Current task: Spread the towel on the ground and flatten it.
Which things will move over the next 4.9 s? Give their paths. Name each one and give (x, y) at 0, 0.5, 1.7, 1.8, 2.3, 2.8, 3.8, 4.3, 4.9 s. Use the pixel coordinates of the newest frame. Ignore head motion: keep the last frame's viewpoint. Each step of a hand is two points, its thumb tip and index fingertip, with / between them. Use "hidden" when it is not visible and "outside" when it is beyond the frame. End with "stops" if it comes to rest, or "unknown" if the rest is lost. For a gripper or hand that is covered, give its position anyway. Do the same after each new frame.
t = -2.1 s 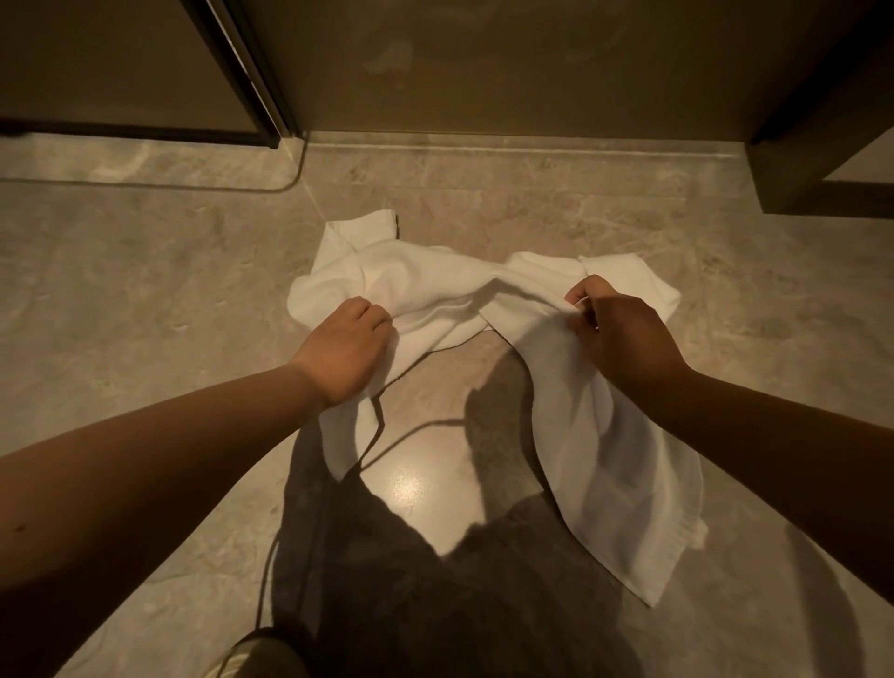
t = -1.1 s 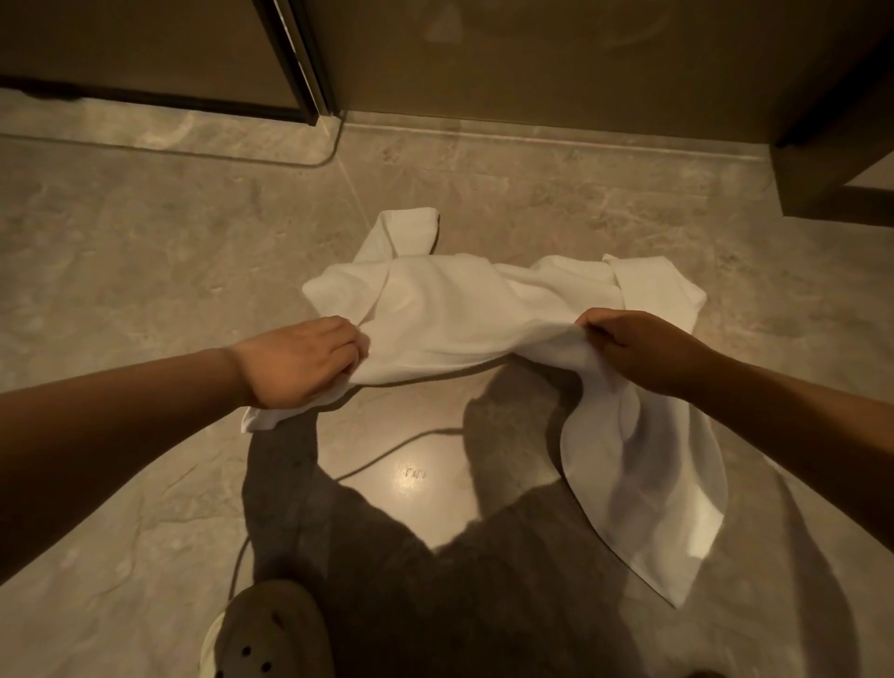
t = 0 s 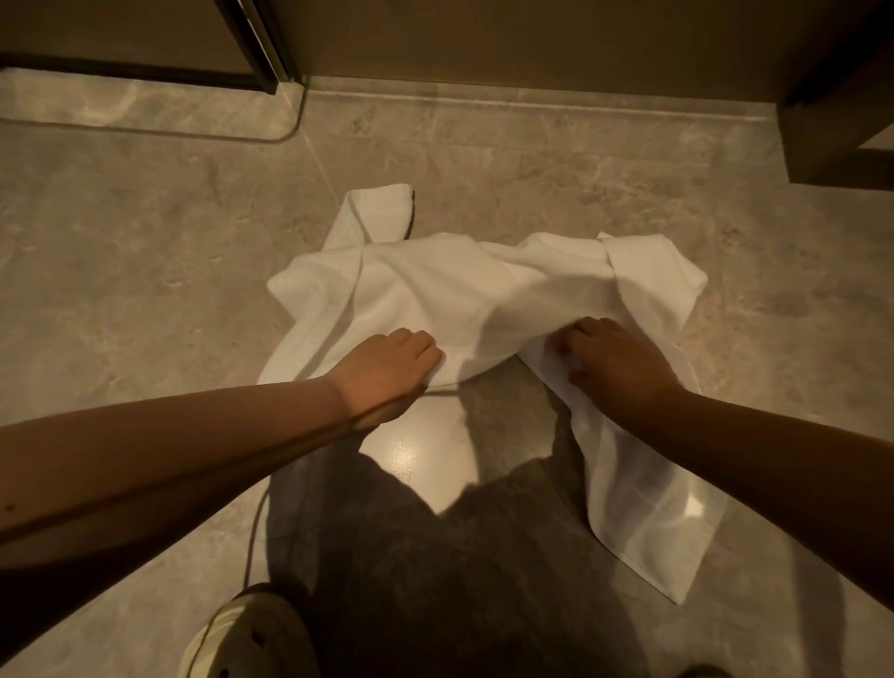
white towel: (489, 308) (490, 311) (480, 379) (480, 382) (506, 380) (511, 388) (506, 405) (506, 409) (505, 418)
left hand: (422, 378)/(428, 358) (404, 370)/(413, 355) (356, 418)/(370, 404) (375, 424)/(384, 392) (510, 321)/(543, 257) (510, 326)/(555, 293) (492, 353)/(541, 323) (539, 356)/(555, 298) (548, 374)/(556, 311)
right hand: (570, 368)/(560, 341) (565, 392)/(576, 355) (574, 447)/(560, 438) (578, 424)/(557, 393) (620, 307)/(609, 275) (656, 288)/(648, 271) (768, 339)/(763, 333) (675, 332)/(672, 304) (653, 349)/(691, 282)

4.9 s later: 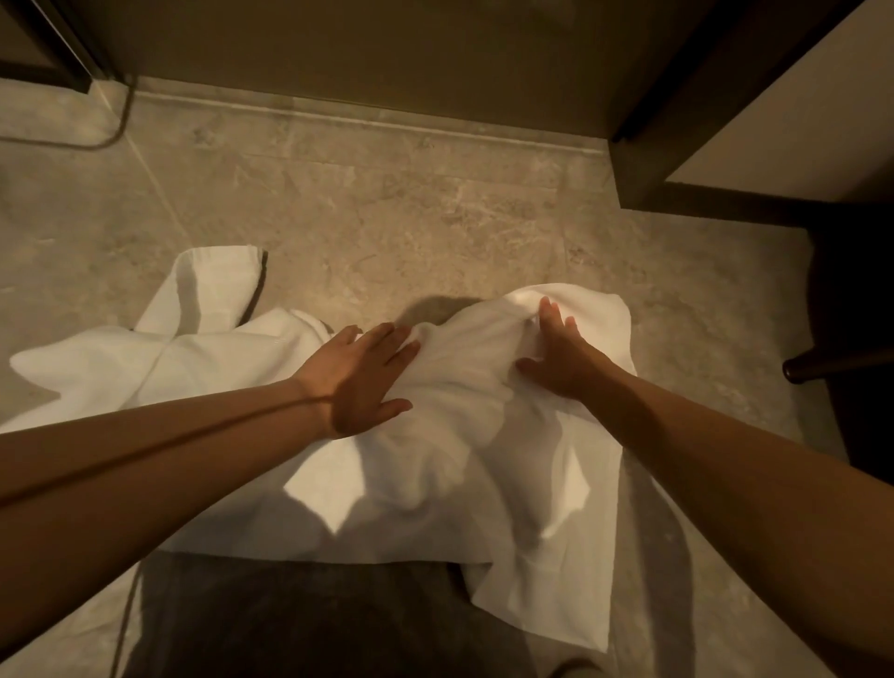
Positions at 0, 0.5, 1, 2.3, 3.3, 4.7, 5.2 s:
white towel: (377, 445) (377, 434) (373, 444) (369, 421) (349, 435) (343, 402) (364, 405)
left hand: (414, 397)/(421, 332) (386, 330)/(392, 301) (340, 346)/(352, 322) (301, 334)/(321, 327) (242, 320)/(265, 306) (160, 271)/(144, 233) (287, 347)/(292, 288)
right hand: (516, 362)/(545, 298) (508, 315)/(511, 276) (475, 329)/(468, 322) (480, 412)/(466, 341) (393, 328)/(389, 310) (402, 321)/(396, 275) (421, 383)/(463, 305)

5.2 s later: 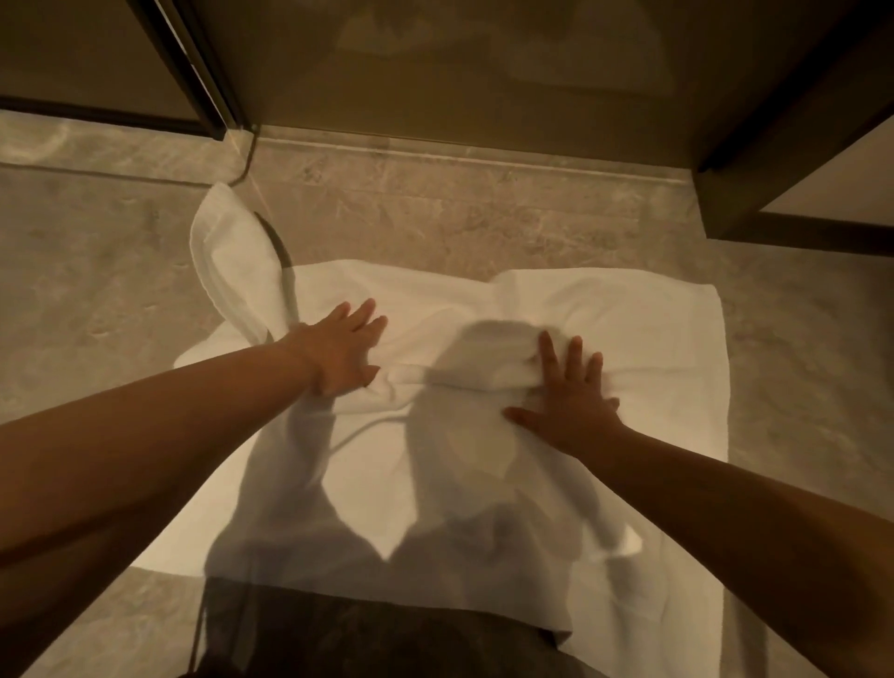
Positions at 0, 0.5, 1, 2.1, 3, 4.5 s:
white towel: (447, 426) (449, 427) (452, 427) (474, 390) (455, 390) (486, 361)
left hand: (379, 367)/(384, 312) (395, 366)/(386, 294) (479, 371)/(468, 310) (502, 372)/(505, 275) (562, 443)/(569, 403) (233, 347)/(276, 298)
right hand: (502, 408)/(545, 333) (526, 429)/(564, 334) (578, 387)/(621, 339) (608, 367)/(651, 310) (692, 492)/(722, 437) (372, 359)/(385, 298)

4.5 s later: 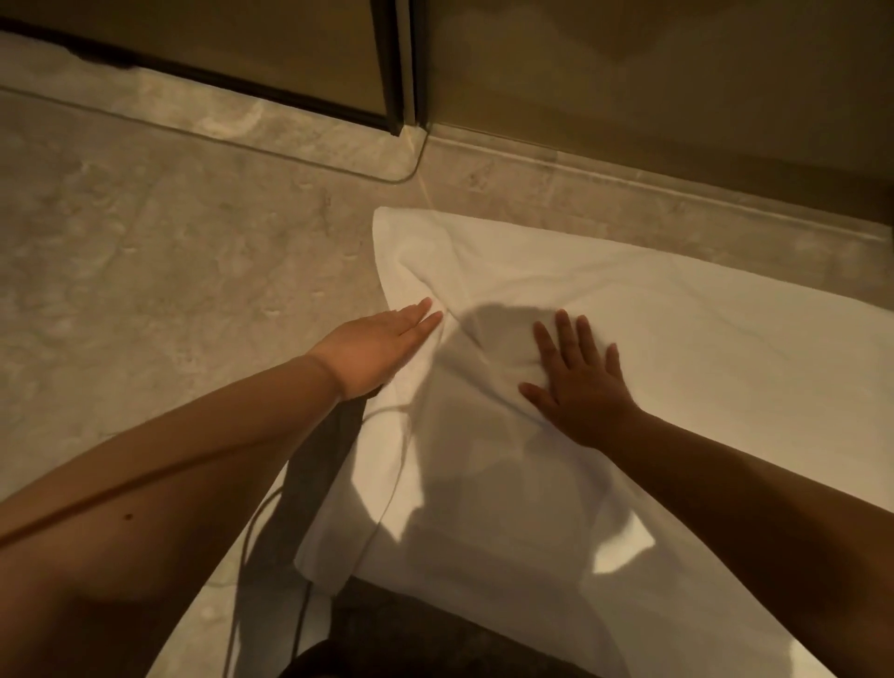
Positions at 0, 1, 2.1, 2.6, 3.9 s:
white towel: (657, 412) (648, 411) (610, 437) (594, 432) (612, 437)
left hand: (391, 347)/(440, 306) (439, 383)/(451, 317) (490, 452)/(501, 362) (614, 495)/(643, 420) (538, 447)/(519, 350)
right hand: (521, 382)/(541, 322) (526, 378)/(556, 316) (611, 412)/(640, 358) (743, 512)/(785, 455) (753, 535)/(807, 471)

